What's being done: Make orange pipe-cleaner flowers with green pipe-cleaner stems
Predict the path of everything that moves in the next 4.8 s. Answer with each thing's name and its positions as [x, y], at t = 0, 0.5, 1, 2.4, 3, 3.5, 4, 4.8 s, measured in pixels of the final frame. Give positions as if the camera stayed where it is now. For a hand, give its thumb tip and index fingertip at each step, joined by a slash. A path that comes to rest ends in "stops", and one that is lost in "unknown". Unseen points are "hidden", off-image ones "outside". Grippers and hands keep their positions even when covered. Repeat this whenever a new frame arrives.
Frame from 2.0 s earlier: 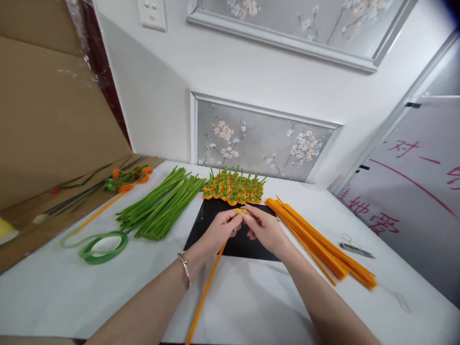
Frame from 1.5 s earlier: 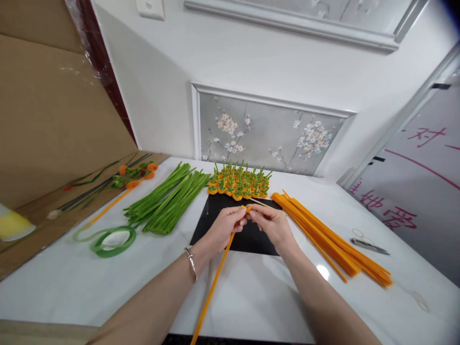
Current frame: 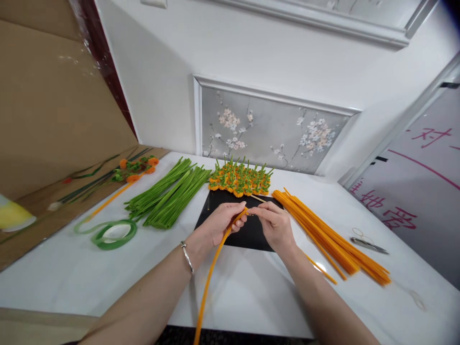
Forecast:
long orange pipe cleaner: [231, 227] [233, 226] [242, 219] [248, 217] [250, 220] [249, 219] [245, 221] [251, 218]
left hand: [249, 203]/[247, 214] [254, 209]/[252, 217] [255, 217]/[250, 228] [246, 218]/[249, 221] [249, 219]/[252, 225] [245, 219]/[252, 222] [249, 208]/[251, 225] [243, 217]/[246, 222]
right hand: [261, 211]/[246, 211] [260, 213]/[247, 209] [255, 219]/[241, 207] [256, 216]/[251, 218] [258, 217]/[253, 220] [258, 218]/[253, 224] [256, 216]/[251, 220] [258, 219]/[255, 226]

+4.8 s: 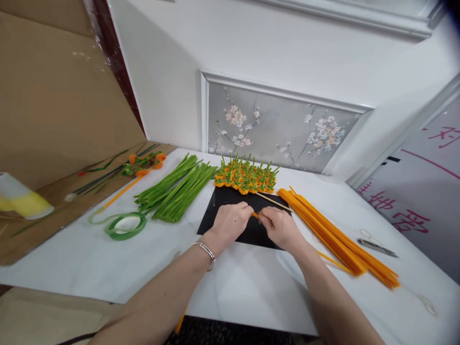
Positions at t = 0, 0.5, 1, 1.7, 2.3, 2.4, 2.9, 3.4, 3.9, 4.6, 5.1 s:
long orange pipe cleaner: [255, 215] [252, 215] [255, 217] [257, 214] [260, 211] [255, 214] [284, 206] [307, 209] [294, 208] [294, 216] [294, 217]
thin wooden stick: [274, 202] [274, 202] [274, 202] [274, 202] [274, 202] [274, 202] [274, 202] [275, 197] [244, 207] [245, 226] [246, 233]
bundle of orange pipe cleaners: [336, 238] [336, 238] [336, 238] [336, 238] [336, 238] [336, 238] [336, 238] [345, 240] [344, 236] stops
left hand: [248, 213]/[250, 218] [260, 211]/[255, 224] [256, 217]/[254, 225] [250, 219]/[254, 214] [236, 212]/[238, 214] [243, 217]/[243, 216] [251, 213]/[246, 212] [247, 207]/[249, 204] [244, 200]/[246, 207] [249, 222]/[246, 232] [253, 237]/[246, 247]
right hand: [262, 215]/[260, 222] [262, 212]/[256, 215] [262, 214]/[258, 219] [270, 210]/[265, 212] [278, 205]/[275, 197] [257, 215]/[254, 203] [253, 214]/[250, 215] [277, 200]/[272, 197] [258, 208]/[253, 208] [259, 226]/[256, 234] [257, 238]/[254, 247]

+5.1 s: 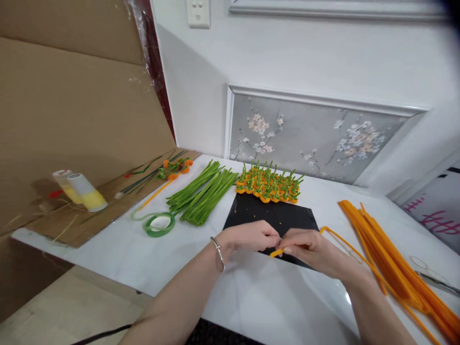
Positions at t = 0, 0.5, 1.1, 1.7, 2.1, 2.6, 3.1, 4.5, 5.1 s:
long orange pipe cleaner: [327, 229] [292, 239] [347, 234] [342, 232] [343, 234] [293, 224] [292, 224] [287, 220] [295, 226]
thin wooden stick: [280, 241] [318, 257] [308, 225] [304, 220] [304, 213] [294, 220] [305, 232] [296, 208] [311, 235]
left hand: [279, 245]/[272, 255] [295, 251]/[284, 256] [294, 229]/[287, 235] [290, 225]/[289, 228] [287, 221]/[288, 217] [285, 224]/[280, 227] [291, 234]/[283, 234] [282, 215]/[279, 221] [294, 235]/[284, 234]
right hand: [284, 248]/[280, 256] [292, 236]/[289, 238] [293, 226]/[289, 236] [289, 230]/[297, 250] [290, 232]/[296, 251] [300, 227]/[296, 236] [295, 213]/[295, 218] [306, 224]/[296, 228] [298, 214]/[299, 220]

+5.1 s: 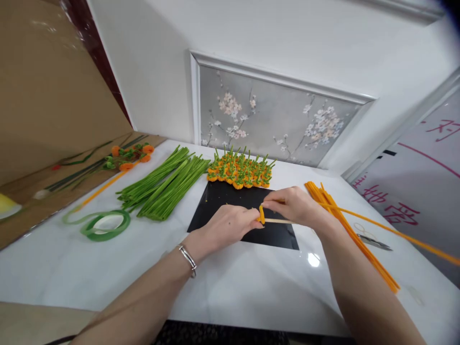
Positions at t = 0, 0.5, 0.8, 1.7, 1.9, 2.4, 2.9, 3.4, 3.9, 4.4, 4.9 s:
long orange pipe cleaner: [262, 215] [255, 214] [258, 212] [254, 210] [258, 210] [259, 209] [259, 211] [266, 216] [256, 215] [261, 216] [259, 210]
thin wooden stick: [276, 221] [265, 195] [265, 198] [265, 207] [265, 210] [265, 211] [265, 214] [284, 224] [266, 201] [272, 221] [276, 209]
left hand: [261, 224]/[252, 224] [249, 205]/[248, 203] [250, 214]/[253, 214] [251, 211]/[256, 214] [252, 213]/[257, 217] [258, 215]/[258, 219] [257, 217]/[257, 219] [257, 223]/[263, 227] [249, 206]/[255, 208] [256, 220]/[257, 224] [255, 212]/[264, 202]
right hand: [265, 202]/[266, 208] [261, 226]/[274, 238] [268, 208]/[263, 212] [259, 217]/[263, 221] [265, 203]/[264, 206] [268, 202]/[265, 206] [265, 203]/[266, 210] [270, 212]/[273, 221] [261, 226]/[272, 238] [267, 205]/[268, 210] [263, 223]/[270, 234]

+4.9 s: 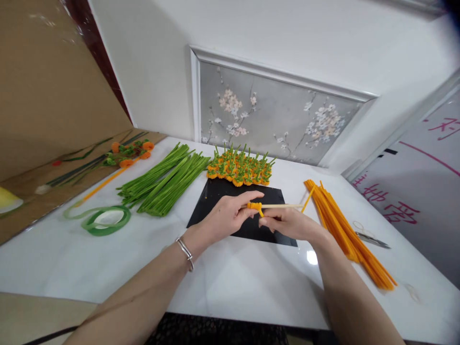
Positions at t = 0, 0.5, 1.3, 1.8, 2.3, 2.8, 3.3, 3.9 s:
thin wooden stick: [275, 206] [259, 202] [270, 199] [260, 203] [278, 216] [265, 196] [272, 209] [280, 213]
left hand: [253, 209]/[263, 199] [246, 205]/[253, 205] [248, 202]/[259, 191] [244, 203]/[255, 199] [255, 213]/[265, 208] [245, 200]/[256, 193] [248, 209]/[261, 205] [254, 212]/[267, 203]
right hand: [262, 220]/[268, 231] [269, 207]/[264, 211] [260, 221]/[273, 231] [265, 210]/[265, 218] [270, 196]/[269, 200] [260, 226]/[270, 235] [272, 197]/[268, 203] [269, 204]/[280, 218]

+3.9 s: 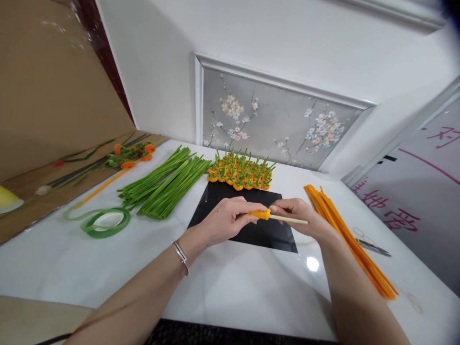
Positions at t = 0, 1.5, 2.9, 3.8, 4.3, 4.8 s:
long orange pipe cleaner: [263, 215] [251, 204] [254, 211] [255, 213] [258, 216] [261, 219]
thin wooden stick: [282, 218] [261, 194] hidden [267, 206] [270, 216] [274, 227]
left hand: [255, 217]/[268, 208] [246, 203]/[255, 201] [251, 212]/[255, 213] [250, 208]/[256, 210] [253, 215]/[259, 215] [261, 223]/[259, 228]
right hand: [270, 209]/[281, 224] [252, 217]/[256, 227] [259, 213]/[259, 215] [262, 228]/[257, 235] [265, 209]/[261, 213] [263, 207]/[268, 215]

